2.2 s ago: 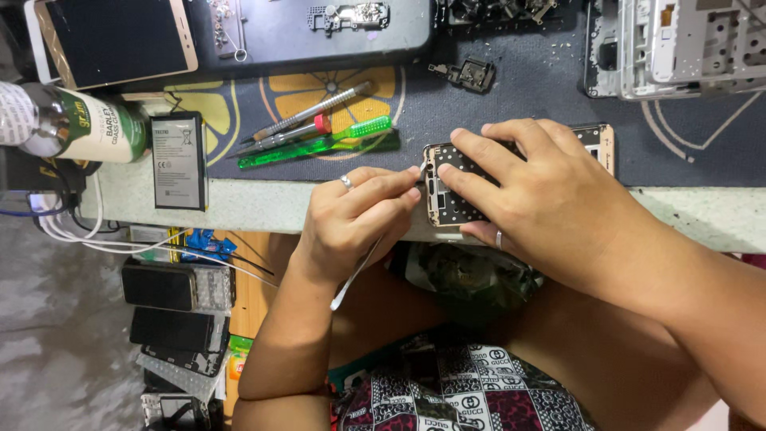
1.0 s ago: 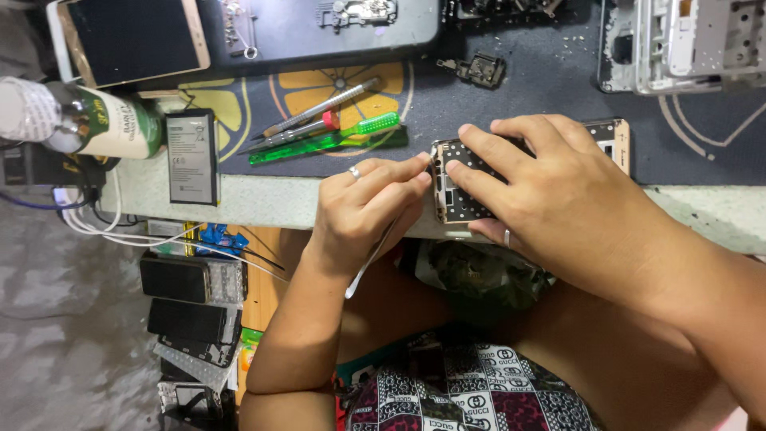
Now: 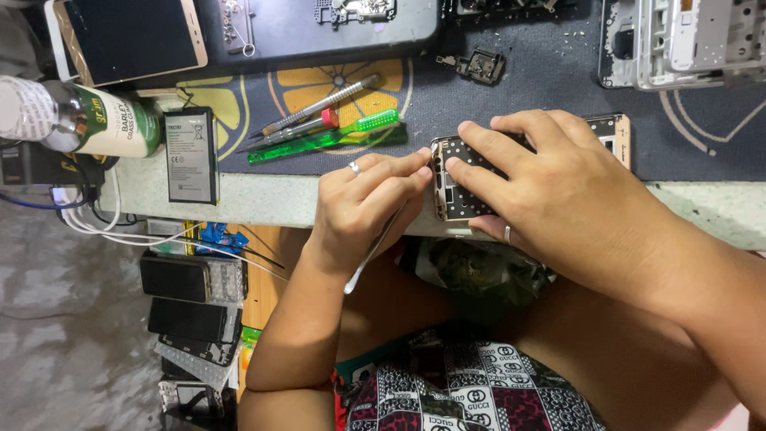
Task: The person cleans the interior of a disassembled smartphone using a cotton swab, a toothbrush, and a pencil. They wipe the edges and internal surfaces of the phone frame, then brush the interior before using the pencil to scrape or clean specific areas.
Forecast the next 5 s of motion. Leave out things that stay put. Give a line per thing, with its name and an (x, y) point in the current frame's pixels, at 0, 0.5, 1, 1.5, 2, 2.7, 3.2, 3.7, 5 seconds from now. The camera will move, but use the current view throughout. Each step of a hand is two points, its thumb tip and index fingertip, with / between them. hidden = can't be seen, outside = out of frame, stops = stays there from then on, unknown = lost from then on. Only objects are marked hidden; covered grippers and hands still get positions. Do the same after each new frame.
thin metal pry tool: (390, 223) (381, 232) (386, 227) (371, 244) (401, 246) (385, 235) (374, 232) stops
left hand: (423, 181)/(419, 178) (419, 186)/(417, 185) (420, 183)/(418, 177) (406, 203)/(406, 197) (423, 197)/(421, 188) (419, 191)/(416, 189) (413, 191)/(409, 189) (417, 193)/(415, 185) (419, 191)/(414, 192)
right hand: (476, 222)/(453, 162) (476, 223)/(453, 161) (482, 225)/(451, 163) (491, 224)/(453, 169) (480, 235)/(456, 168) (490, 230)/(458, 167) (487, 235)/(458, 171) (493, 233)/(459, 171) (492, 228)/(459, 169)

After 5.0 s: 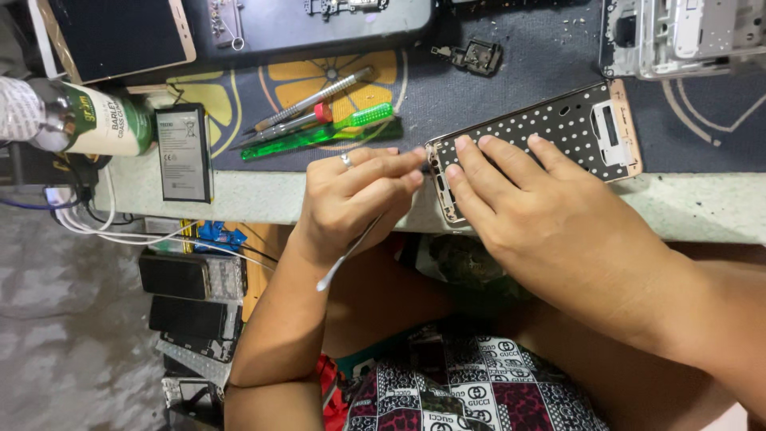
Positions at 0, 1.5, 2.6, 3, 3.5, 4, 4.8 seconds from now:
gold phone frame with dotted metal plate: (534, 153) (546, 159) (533, 169) (533, 168) (491, 169) (493, 144) (497, 142)
thin metal pry tool: (375, 221) (379, 242) (381, 230) (351, 222) (333, 247) (352, 256) (359, 250)
left hand: (417, 183)/(412, 183) (422, 194)/(418, 192) (418, 191)/(413, 189) (408, 191)/(399, 185) (371, 202)/(364, 204) (383, 214)/(379, 207) (392, 204)/(383, 204)
right hand: (492, 220)/(458, 160) (445, 163)/(452, 160) (505, 126)/(516, 120) (536, 243)/(506, 182) (499, 226)/(477, 202) (514, 194)/(490, 172) (512, 196)/(493, 175)

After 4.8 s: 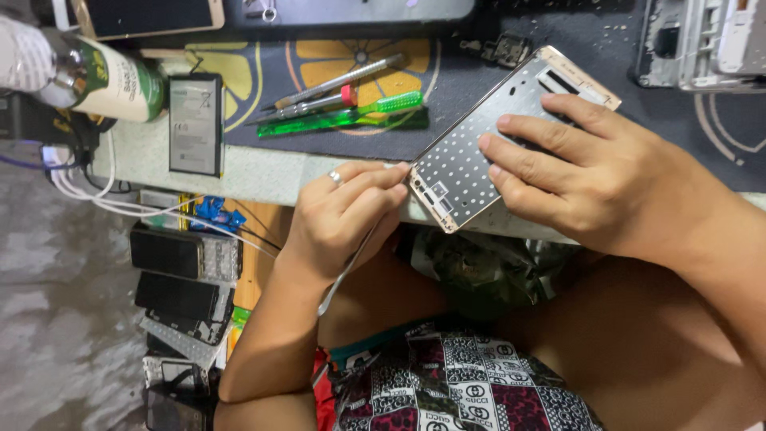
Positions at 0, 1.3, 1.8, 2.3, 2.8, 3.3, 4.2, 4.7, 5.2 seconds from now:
thin metal pry tool: (365, 241) (361, 243) (366, 242) (367, 239) (378, 237) (381, 240) (373, 235) stops
left hand: (402, 196)/(393, 195) (398, 198)/(392, 197) (404, 196)/(398, 194) (408, 191)/(400, 190) (408, 188)/(402, 188) (410, 190)/(407, 190) (412, 181)/(399, 190) (407, 190)/(399, 191) (411, 192)/(405, 190)

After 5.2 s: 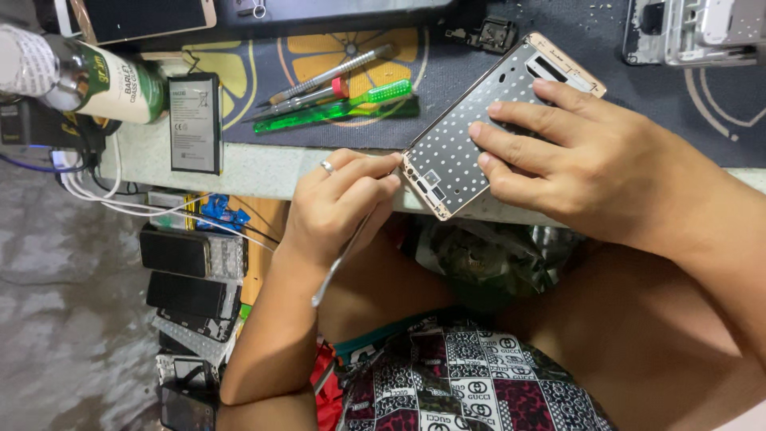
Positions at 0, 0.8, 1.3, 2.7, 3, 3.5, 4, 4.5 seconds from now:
gold phone frame with dotted metal plate: (504, 127) (509, 123) (505, 128) (514, 133) stops
thin metal pry tool: (360, 229) (369, 225) (333, 212) (366, 231) (360, 219) (367, 228) (360, 224) (360, 214)
left hand: (400, 181)/(392, 179) (401, 181)/(394, 179) (386, 169)/(377, 169) (402, 184)/(398, 182) (401, 181)/(399, 173) (408, 177)/(403, 177) (405, 186)/(398, 179) (413, 176)/(405, 171)
right hand: (520, 178)/(501, 161) (522, 175)/(503, 158) (524, 183)/(505, 164) (530, 186)/(509, 168) (533, 185)/(509, 168) (534, 189)/(511, 172) (536, 188)/(513, 171) (533, 199)/(515, 176)

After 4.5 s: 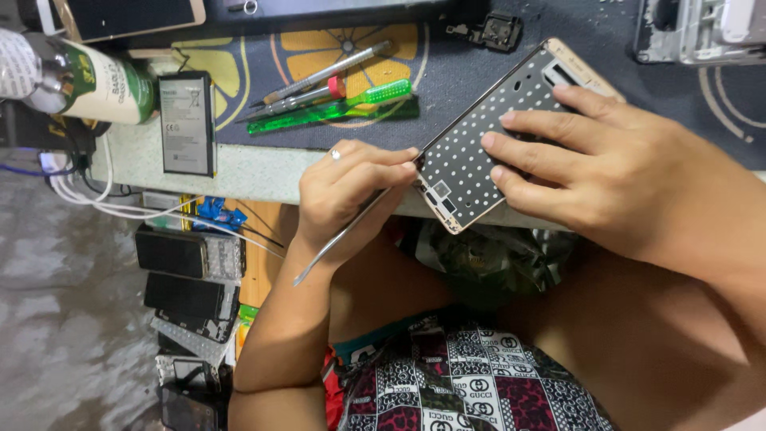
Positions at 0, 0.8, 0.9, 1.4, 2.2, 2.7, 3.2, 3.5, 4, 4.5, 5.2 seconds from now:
thin metal pry tool: (358, 217) (356, 231) (353, 233) (355, 230) (366, 232) (369, 230) (376, 239) (384, 232) (368, 219) (342, 204) (365, 208)
left hand: (411, 177)/(403, 172) (403, 185)/(392, 184) (402, 189)/(394, 185) (401, 187)/(392, 186) (407, 183)/(399, 181) (410, 182)/(407, 180) (407, 182)/(407, 178) (415, 177)/(416, 173) (405, 168)/(402, 164) (403, 169)/(398, 163) (409, 169)/(412, 156)
right hand: (534, 199)/(516, 176) (433, 159)/(435, 156) (429, 164)/(436, 159) (447, 145)/(437, 141) (485, 199)/(464, 118) (488, 197)/(465, 119) (488, 196)/(462, 118) (489, 200)/(463, 119) (490, 217)/(469, 108) (490, 216)/(476, 116) (492, 222)/(475, 118)

